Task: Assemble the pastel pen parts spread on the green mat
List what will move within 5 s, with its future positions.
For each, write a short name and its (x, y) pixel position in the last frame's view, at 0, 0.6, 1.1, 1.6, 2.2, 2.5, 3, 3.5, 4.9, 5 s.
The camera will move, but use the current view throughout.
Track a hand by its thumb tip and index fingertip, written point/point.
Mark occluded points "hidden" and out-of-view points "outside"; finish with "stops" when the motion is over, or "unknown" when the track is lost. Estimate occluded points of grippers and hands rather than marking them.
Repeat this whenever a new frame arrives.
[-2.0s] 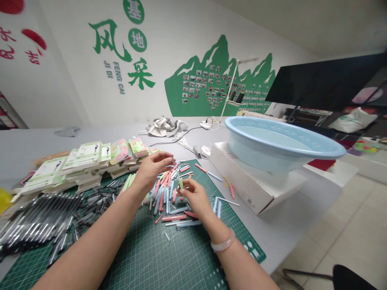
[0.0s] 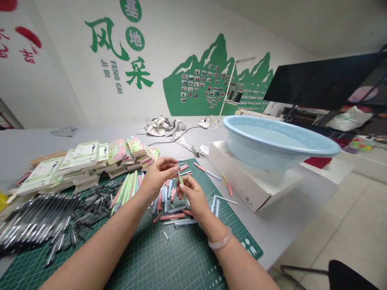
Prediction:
green pen front barrel: (182, 184) (196, 181) (195, 180) (191, 181) (187, 181) (187, 179) (185, 185) (180, 196) (180, 196) (177, 198)
green pen rear barrel: hidden hidden hidden (159, 160) (180, 153) (183, 159) (181, 172) (173, 173) stops
thin white pen refill: (179, 173) (195, 168) (194, 166) (190, 168) (185, 170) hidden hidden hidden hidden hidden
left hand: (179, 168)/(177, 163) (161, 171)/(161, 171) (164, 176)/(161, 176) (163, 161)/(164, 161) (182, 151)/(179, 156) (186, 159)/(184, 162) (184, 170)/(182, 174) (178, 176)/(181, 171) (175, 176)/(177, 172) (174, 176)/(177, 172)
right hand: (180, 185)/(178, 183) (196, 173)/(190, 172) (196, 173)/(190, 173) (193, 175)/(187, 175) (188, 178)/(183, 178) (187, 178)/(183, 177) (180, 185)/(185, 185) (179, 184)/(174, 185) (175, 189)/(175, 188) (176, 186)/(172, 190)

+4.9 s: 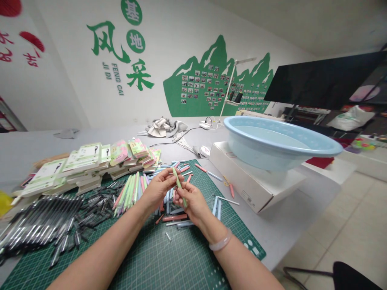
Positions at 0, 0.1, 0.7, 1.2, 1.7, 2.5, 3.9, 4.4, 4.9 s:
green pen front barrel: (183, 197) (180, 199) (178, 199) (174, 186) (174, 189) (163, 189) hidden hidden hidden
green pen rear barrel: (176, 176) (175, 176) (176, 178) (167, 176) (168, 179) (159, 176) hidden hidden hidden
left hand: (177, 177)/(179, 173) (177, 177)/(179, 173) (179, 180)/(181, 180) (164, 170)/(165, 170) (166, 171)/(168, 171) (158, 166)/(158, 167) (132, 173)/(127, 177) (158, 179)/(162, 180) (161, 179)/(164, 177)
right hand: (178, 190)/(177, 189) (179, 187)/(174, 191) (178, 190)/(174, 194) (177, 193)/(173, 184) (175, 195)/(173, 186) (171, 201)/(169, 179) (192, 180)/(192, 176) stops

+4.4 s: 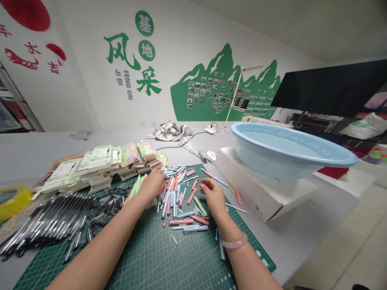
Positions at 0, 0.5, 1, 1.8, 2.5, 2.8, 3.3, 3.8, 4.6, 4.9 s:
small metal pen spring: hidden hidden hidden hidden hidden hidden hidden hidden (178, 186) (187, 188)
left hand: (166, 182)/(169, 183) (168, 182)/(171, 180) (162, 180)/(164, 181) (172, 190)/(171, 190) (184, 200)/(186, 197) (184, 199)/(186, 198) (183, 198)/(184, 199) (176, 194)/(179, 192) (175, 188)/(176, 187) (184, 191)/(184, 190)
right hand: (202, 184)/(201, 181) (201, 185)/(199, 181) (201, 185)/(199, 182) (202, 185)/(200, 182) (204, 185)/(201, 182) (204, 185)/(201, 182) (199, 196)/(198, 193) (201, 202)/(197, 194) (199, 201)/(195, 194) (193, 193)/(192, 187)

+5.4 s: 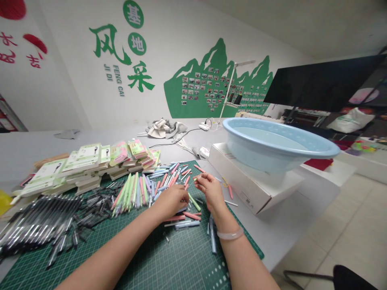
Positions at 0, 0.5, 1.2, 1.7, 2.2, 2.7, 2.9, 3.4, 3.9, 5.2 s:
left hand: (185, 203)/(187, 204) (186, 203)/(187, 204) (178, 181)/(178, 173) (178, 180)/(177, 178) (179, 181)/(178, 179) (185, 189)/(185, 188) (186, 190)/(184, 189) (185, 188)/(183, 185) (183, 187)/(185, 178) (174, 186)/(177, 179)
right hand: (197, 177)/(198, 178) (196, 177)/(197, 177) (184, 187)/(185, 184) (183, 189)/(185, 185) (182, 189)/(186, 185) (186, 185)/(186, 182) (185, 186)/(184, 184) (185, 187)/(182, 182) (188, 181)/(189, 170) (190, 199)/(191, 194)

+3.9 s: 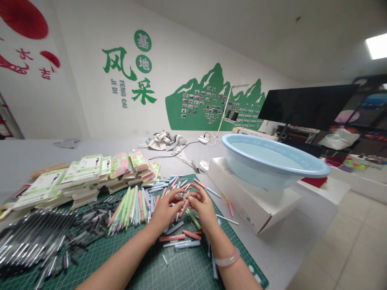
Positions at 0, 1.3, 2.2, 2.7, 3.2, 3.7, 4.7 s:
green pen front barrel: (194, 219) (189, 217) (184, 204) (180, 202) (175, 204) (177, 205) (188, 198)
small metal pen spring: (184, 198) (177, 197) (179, 195) (177, 195) (174, 191) (178, 193) hidden
left hand: (184, 203)/(187, 193) (176, 202)/(178, 194) (178, 197)/(177, 193) (175, 198)/(178, 196) (173, 193)/(175, 192) (175, 197)/(178, 193) (165, 195)/(169, 194)
right hand: (190, 197)/(190, 184) (190, 216)/(191, 211) (187, 201)/(188, 200) (183, 203)/(183, 200) (179, 205)/(175, 200) (180, 203)/(177, 198) (190, 196)/(190, 190)

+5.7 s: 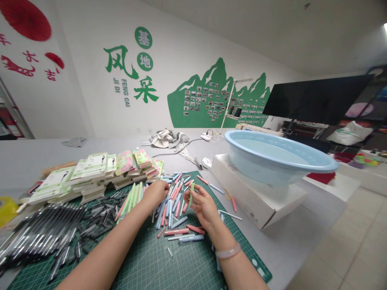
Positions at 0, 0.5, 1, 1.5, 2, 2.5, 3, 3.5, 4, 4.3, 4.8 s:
green pen front barrel: (191, 195) (192, 194) (199, 178) (191, 186) (187, 198) (189, 195) (196, 170) (180, 195) (176, 196) (177, 199) (175, 203)
thin white pen refill: hidden hidden hidden hidden hidden hidden (171, 190) (170, 182) (174, 185) (177, 188) (175, 188)
left hand: (165, 192)/(168, 193) (171, 187)/(170, 185) (173, 186)/(170, 185) (171, 181)/(171, 181) (171, 189)/(171, 190) (167, 196)/(171, 197) (171, 195)/(174, 193) (164, 171)/(166, 171) (175, 182)/(177, 182) (177, 185)/(177, 189) (175, 185)/(176, 189)
right hand: (193, 192)/(192, 187) (193, 191)/(192, 186) (200, 175)/(208, 163) (192, 183)/(195, 172) (186, 194)/(185, 190) (190, 190)/(191, 182) (196, 167)/(208, 155) (178, 197)/(178, 192) (176, 200)/(174, 195) (177, 201)/(173, 198) (176, 202)/(172, 199)

